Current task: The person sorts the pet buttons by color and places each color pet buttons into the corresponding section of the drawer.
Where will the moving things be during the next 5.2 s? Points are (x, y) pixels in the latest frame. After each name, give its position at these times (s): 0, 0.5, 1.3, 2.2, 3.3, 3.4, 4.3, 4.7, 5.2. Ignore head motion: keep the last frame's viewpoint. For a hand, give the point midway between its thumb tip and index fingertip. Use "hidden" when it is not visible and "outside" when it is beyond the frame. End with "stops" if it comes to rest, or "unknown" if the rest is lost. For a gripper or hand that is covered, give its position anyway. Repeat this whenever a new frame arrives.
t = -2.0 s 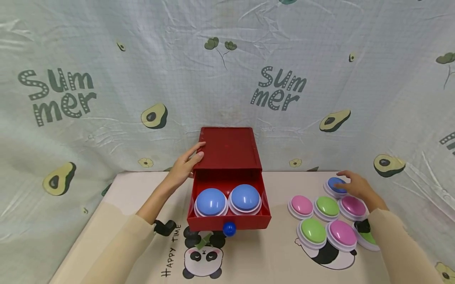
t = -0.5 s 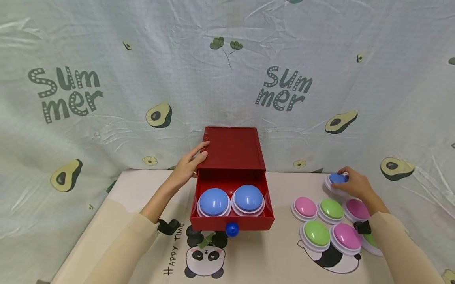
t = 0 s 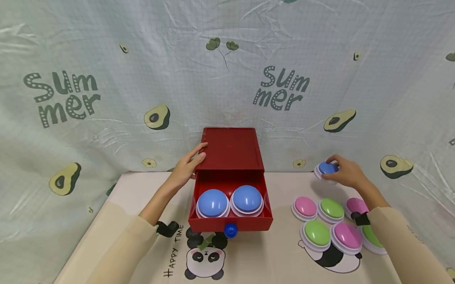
blue pet button: (326, 170) (315, 164) (291, 161) (251, 166) (230, 190) (230, 189) (227, 182) stops
right hand: (320, 170) (308, 164) (285, 162) (248, 168) (223, 193) (224, 193) (222, 185) stops

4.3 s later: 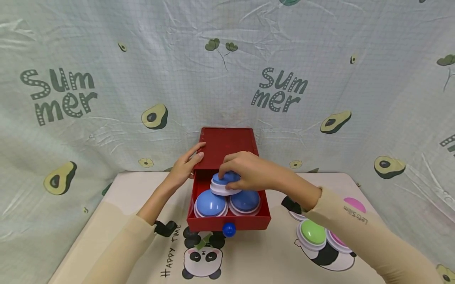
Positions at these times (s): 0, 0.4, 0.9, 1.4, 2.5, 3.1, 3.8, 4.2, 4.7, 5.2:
red top drawer with blue knob: (229, 206) (229, 206) (229, 206) (229, 206) (229, 206) (227, 207) (227, 196) (226, 188) (226, 184) (226, 180)
right hand: (220, 186) (220, 183) (220, 183) (230, 185) (224, 246) (216, 235) (219, 214) (220, 202) (220, 192) (220, 188)

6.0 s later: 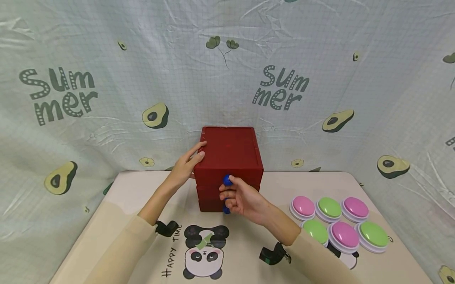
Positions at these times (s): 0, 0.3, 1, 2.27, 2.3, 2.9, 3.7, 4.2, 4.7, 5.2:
red middle drawer with blue knob: (219, 193) (219, 193) (219, 193) (227, 194) (227, 194) (227, 199) (228, 215) (227, 219) stops
right hand: (222, 183) (222, 184) (268, 194) (222, 201) (222, 200) (220, 211) (221, 244) (220, 254) (221, 255) (232, 266)

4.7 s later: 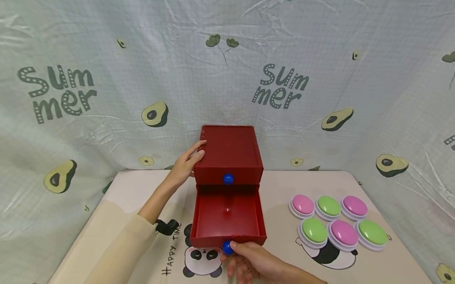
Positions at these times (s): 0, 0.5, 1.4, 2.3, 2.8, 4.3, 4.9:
pink pet button: (302, 206) (302, 206) (302, 206) (301, 206) (301, 207) (277, 195) (239, 209)
right hand: (221, 253) (232, 264) (290, 202) (292, 205) (293, 206) (269, 197) (232, 211)

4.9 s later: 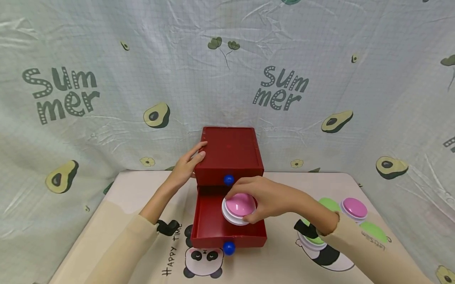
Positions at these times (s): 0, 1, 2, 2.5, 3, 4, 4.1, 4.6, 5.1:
pink pet button: (240, 208) (217, 215) (213, 209) (214, 208) (213, 203) stops
right hand: (233, 212) (210, 218) (206, 208) (207, 208) (208, 205) (216, 205) (219, 205) (252, 195) (301, 182)

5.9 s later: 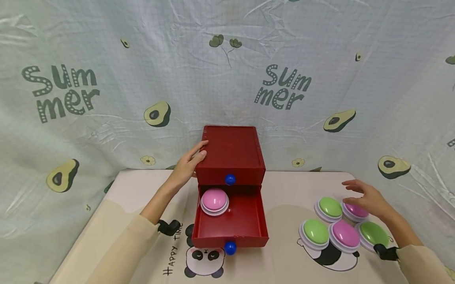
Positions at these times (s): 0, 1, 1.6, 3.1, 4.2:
pink pet button: (355, 210) (355, 209) (356, 208) (327, 188) (265, 203)
right hand: (339, 192) (348, 206) (350, 206) (318, 187) (256, 204)

